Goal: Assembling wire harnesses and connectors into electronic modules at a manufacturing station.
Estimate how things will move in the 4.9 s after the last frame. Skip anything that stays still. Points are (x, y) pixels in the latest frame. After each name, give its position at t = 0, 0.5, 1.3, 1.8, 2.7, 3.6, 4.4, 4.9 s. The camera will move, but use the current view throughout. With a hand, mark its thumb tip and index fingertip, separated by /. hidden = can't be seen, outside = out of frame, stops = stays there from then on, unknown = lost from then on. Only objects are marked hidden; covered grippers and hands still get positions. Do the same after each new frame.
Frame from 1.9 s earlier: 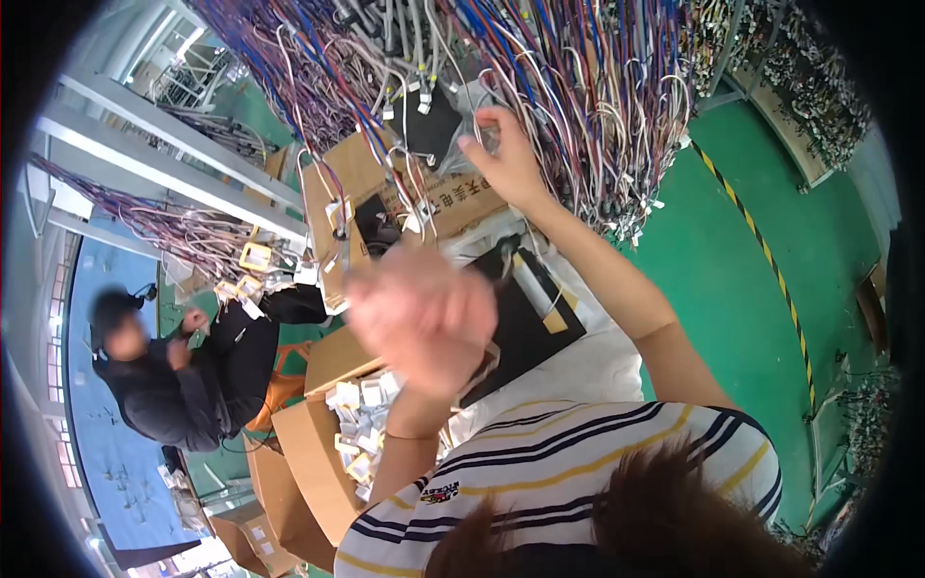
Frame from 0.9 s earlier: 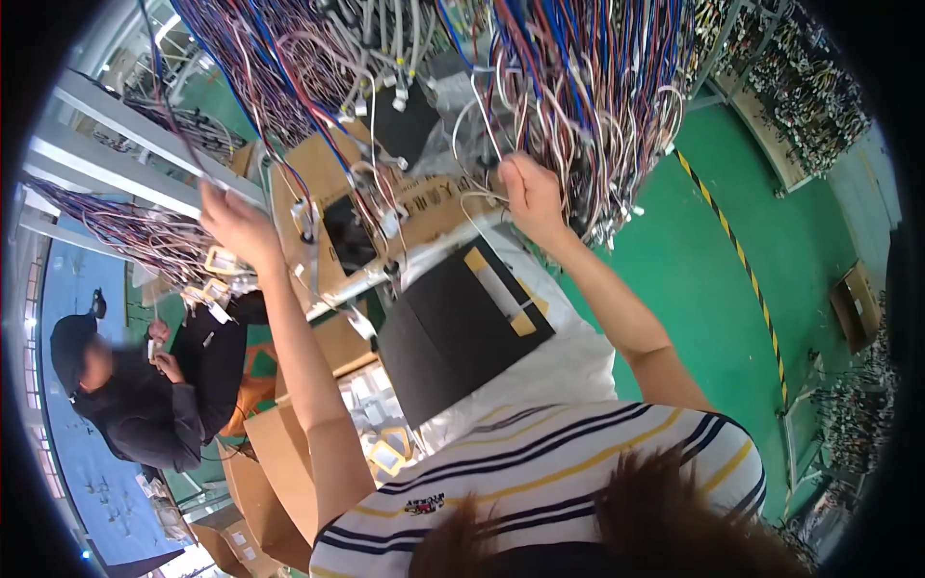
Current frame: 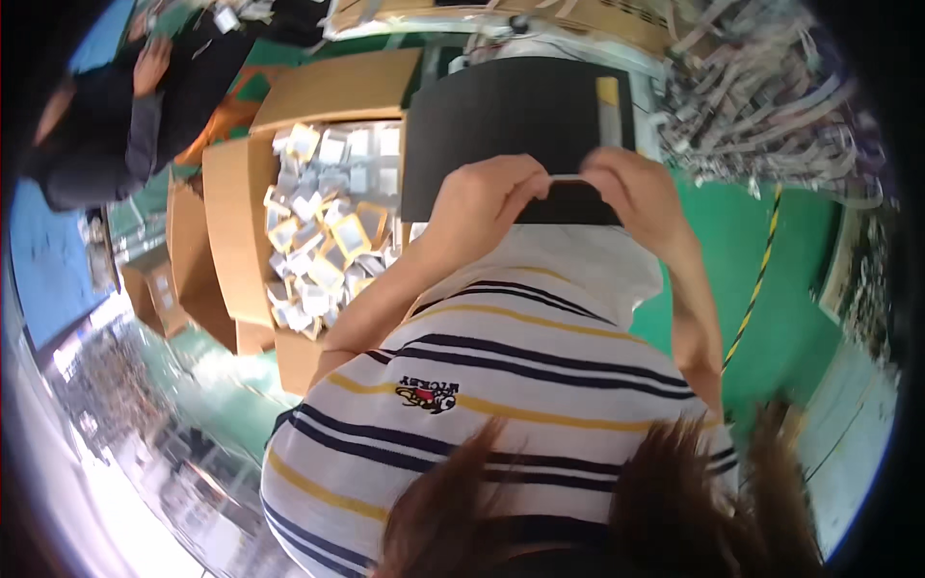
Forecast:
thin wire harness with black connector: (567, 178) (574, 159) (591, 116) (554, 128) (569, 125) (557, 133) (577, 135) (589, 136)
black work mat: (517, 133) (538, 142) (526, 158) stops
white plastic housing with yellow rim: hidden hidden hidden (339, 207) (485, 158) (490, 156) (545, 147) hidden
left hand: (544, 189)/(548, 188) (466, 149)/(423, 129) (417, 171)/(362, 136) (361, 208)/(339, 196) (498, 192)/(494, 140) (504, 187)/(502, 140) (530, 136)/(537, 110) (543, 133)/(544, 126)
right hand: (574, 189)/(576, 176) (638, 130)/(642, 127) (567, 112)/(554, 95) (522, 126)/(521, 120) (539, 139)/(537, 128) (543, 147)/(552, 148) (566, 174)/(570, 95) (620, 165)/(627, 116)

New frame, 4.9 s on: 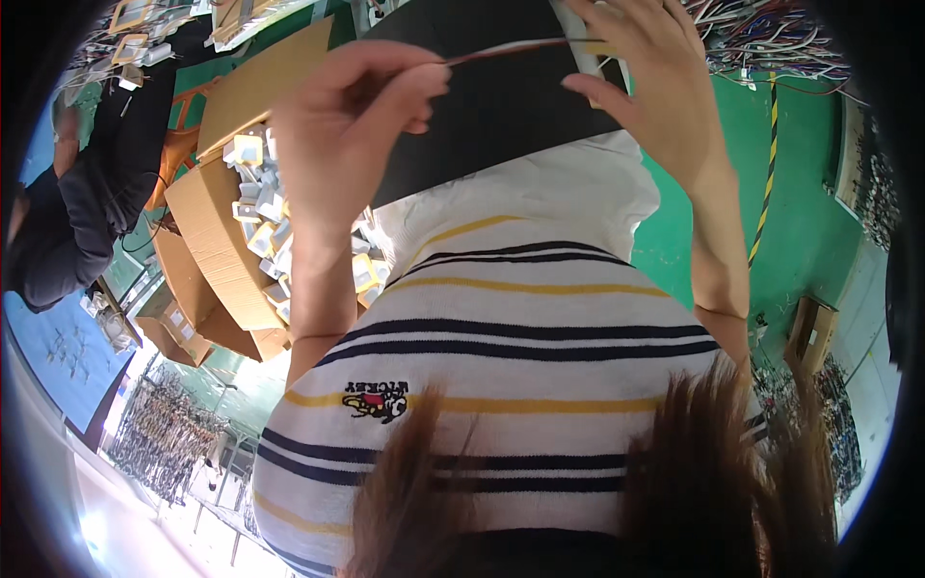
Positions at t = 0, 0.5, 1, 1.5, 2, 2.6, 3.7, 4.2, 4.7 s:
thin wire harness with black connector: (499, 51) (507, 64) (493, 88) (490, 92) (511, 83) (517, 90) (513, 30) (545, 47) (542, 47)
left hand: (435, 68)/(436, 59) (465, 60)/(474, 55) (402, 34)/(528, 35) (401, 27)/(532, 45) (446, 76)/(535, 72) (419, 83)/(531, 78) outside/(524, 4) (545, 10)/(558, 16) (538, 9)/(552, 17)
right hand: (559, 74)/(546, 11) (538, 53)/(546, 65) (533, 63)/(533, 66) (508, 71)/(521, 71) (567, 69)/(573, 65) (589, 78)/(584, 59) (560, 69)/(572, 62) (584, 104)/(585, 91) (589, 94)/(588, 81)

